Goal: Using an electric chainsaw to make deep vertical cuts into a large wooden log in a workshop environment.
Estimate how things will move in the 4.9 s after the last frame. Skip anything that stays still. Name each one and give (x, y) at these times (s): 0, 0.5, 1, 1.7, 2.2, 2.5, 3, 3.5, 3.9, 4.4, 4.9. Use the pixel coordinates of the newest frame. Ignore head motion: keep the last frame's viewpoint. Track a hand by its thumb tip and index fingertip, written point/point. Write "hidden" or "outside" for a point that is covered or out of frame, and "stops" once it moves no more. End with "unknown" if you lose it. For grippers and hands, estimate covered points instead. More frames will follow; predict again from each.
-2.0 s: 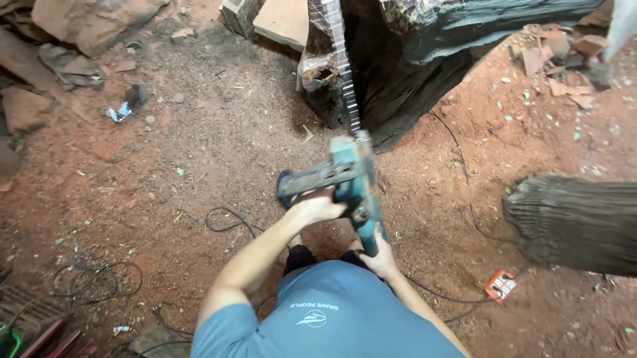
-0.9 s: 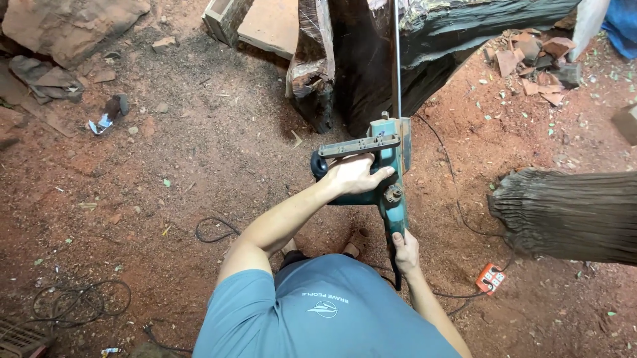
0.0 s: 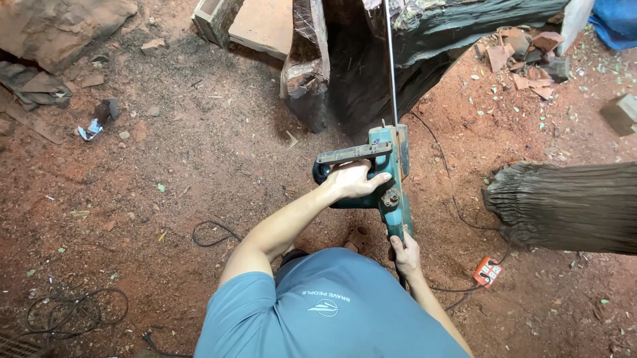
teal electric chainsaw: (386, 166) (388, 164) (386, 158) (387, 166) (406, 179) (430, 164) (435, 160) (443, 155) (451, 143) (446, 143) (442, 149)
left hand: (386, 175)/(366, 179) (391, 174)/(368, 179) (388, 167)/(366, 172) (388, 173)/(367, 179) (414, 197)/(395, 198) (444, 177)/(422, 182) (452, 173)/(426, 173) (464, 163)/(437, 162) (472, 146)/(443, 146) (466, 149)/(440, 149) (463, 156)/(439, 157)
right hand: (394, 230)/(392, 240) (397, 227)/(396, 242) (396, 224)/(396, 238) (398, 232)/(395, 243) (423, 244)/(415, 251) (452, 227)/(440, 243) (463, 220)/(446, 236) (479, 213)/(457, 229) (490, 196)/(466, 214) (483, 194)/(460, 211) (478, 195)/(454, 211)

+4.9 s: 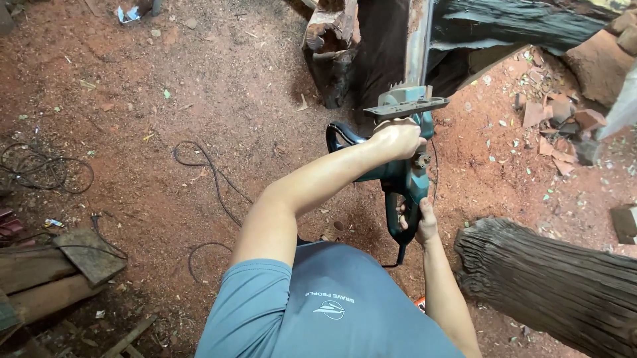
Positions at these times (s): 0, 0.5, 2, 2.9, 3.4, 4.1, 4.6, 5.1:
teal electric chainsaw: (411, 134) (411, 136) (408, 115) (410, 119) (399, 120) (379, 104) (373, 102) (371, 114)
left hand: (424, 144)/(404, 140) (422, 148)/(403, 144) (420, 127)/(400, 122) (420, 126)/(397, 115) (411, 129)/(386, 121) (380, 107)/(363, 104) (368, 104)/(353, 102) (365, 117)/(349, 114)
right hand: (427, 195)/(401, 205) (426, 200)/(399, 211) (421, 184)/(395, 195) (421, 190)/(402, 203) (398, 192)/(376, 202) (372, 182)/(349, 191) (363, 182)/(342, 191) (365, 194)/(346, 202)

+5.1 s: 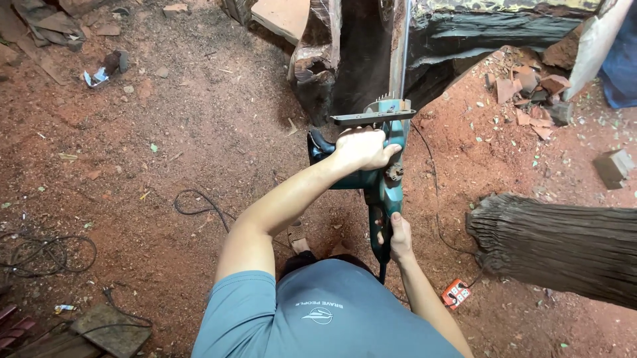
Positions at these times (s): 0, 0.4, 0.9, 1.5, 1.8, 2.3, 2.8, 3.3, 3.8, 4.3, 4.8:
teal electric chainsaw: (392, 139) (392, 146) (364, 162) (323, 155) (323, 146) (320, 145) (319, 148) (319, 141) (321, 126) stops
left hand: (398, 148)/(375, 146) (401, 159)/(378, 154) (367, 173)/(347, 157) (302, 160)/(302, 147) (303, 149)/(304, 137) (305, 144)/(304, 135) (304, 143)/(302, 136) (308, 137)/(307, 128) (309, 120)/(304, 114) (308, 116)/(304, 112) (310, 121)/(306, 115)
right hand: (398, 212)/(379, 223) (400, 215)/(386, 228) (341, 224)/(347, 220) (269, 202)/(283, 206) (276, 199)/(283, 206) (271, 194)/(280, 201) (273, 200)/(281, 207) (274, 196)/(282, 204) (274, 182)/(283, 191) (273, 181)/(281, 190) (275, 186)/(282, 195)

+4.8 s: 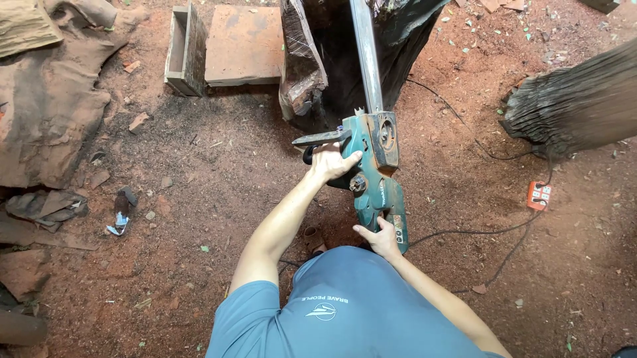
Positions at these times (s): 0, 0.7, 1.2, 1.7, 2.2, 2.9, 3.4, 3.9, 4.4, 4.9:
teal electric chainsaw: (365, 153) (368, 162) (360, 158) (356, 153) (357, 146) (361, 167) (396, 162) (436, 169) (445, 179) (449, 156)
left hand: (357, 155)/(343, 150) (364, 166)/(348, 159) (348, 164)/(338, 158) (345, 156)/(332, 150) (346, 151)/(332, 147) (361, 172)/(344, 166) (413, 180)/(390, 172) (478, 181)/(467, 184) (481, 195)/(472, 172) (494, 163)/(476, 167)
right hand: (358, 226)/(368, 230) (358, 235)/(370, 234) (348, 232)/(359, 232) (340, 225)/(352, 227) (343, 220)/(355, 222) (342, 235)/(357, 234) (389, 232)/(396, 227) (434, 234)/(435, 231) (445, 244)/(447, 241) (465, 217)/(465, 215)

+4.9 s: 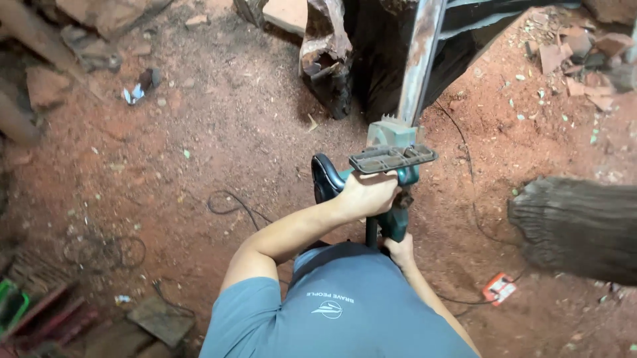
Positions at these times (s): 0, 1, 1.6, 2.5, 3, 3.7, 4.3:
teal electric chainsaw: (391, 167) (440, 118) (440, 112) (438, 112) (439, 114) (438, 117) (436, 108)
left hand: (405, 182)/(391, 178) (452, 130)/(443, 126) (453, 121)/(443, 120) (452, 122)/(438, 118) (453, 123)/(438, 120) (463, 122)/(440, 125) (462, 114)/(437, 115)
right hand: (382, 238)/(386, 237) (478, 162)/(456, 179) (481, 153)/(459, 176) (478, 153)/(458, 174) (480, 155)/(460, 180) (476, 161)/(460, 181) (476, 153)/(459, 172)

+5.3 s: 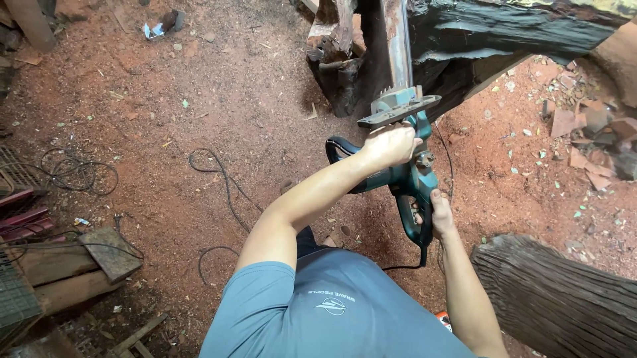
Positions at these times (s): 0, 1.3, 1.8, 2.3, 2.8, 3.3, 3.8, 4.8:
teal electric chainsaw: (407, 132) (404, 132) (404, 134) (371, 158) (277, 175) (212, 210) (202, 227) (203, 218)
left hand: (421, 141)/(403, 131) (417, 139)/(400, 128) (415, 144)/(398, 137) (370, 170)/(359, 164) (284, 183)/(275, 181) (219, 209)/(214, 217) (209, 230)/(202, 234) (209, 225)/(209, 228)
right hand: (435, 186)/(415, 203) (431, 184)/(411, 201) (430, 186)/(410, 204) (396, 206)/(401, 213) (376, 272)/(379, 275) (341, 291)/(339, 297) (333, 290)/(327, 296) (372, 238)/(373, 244)

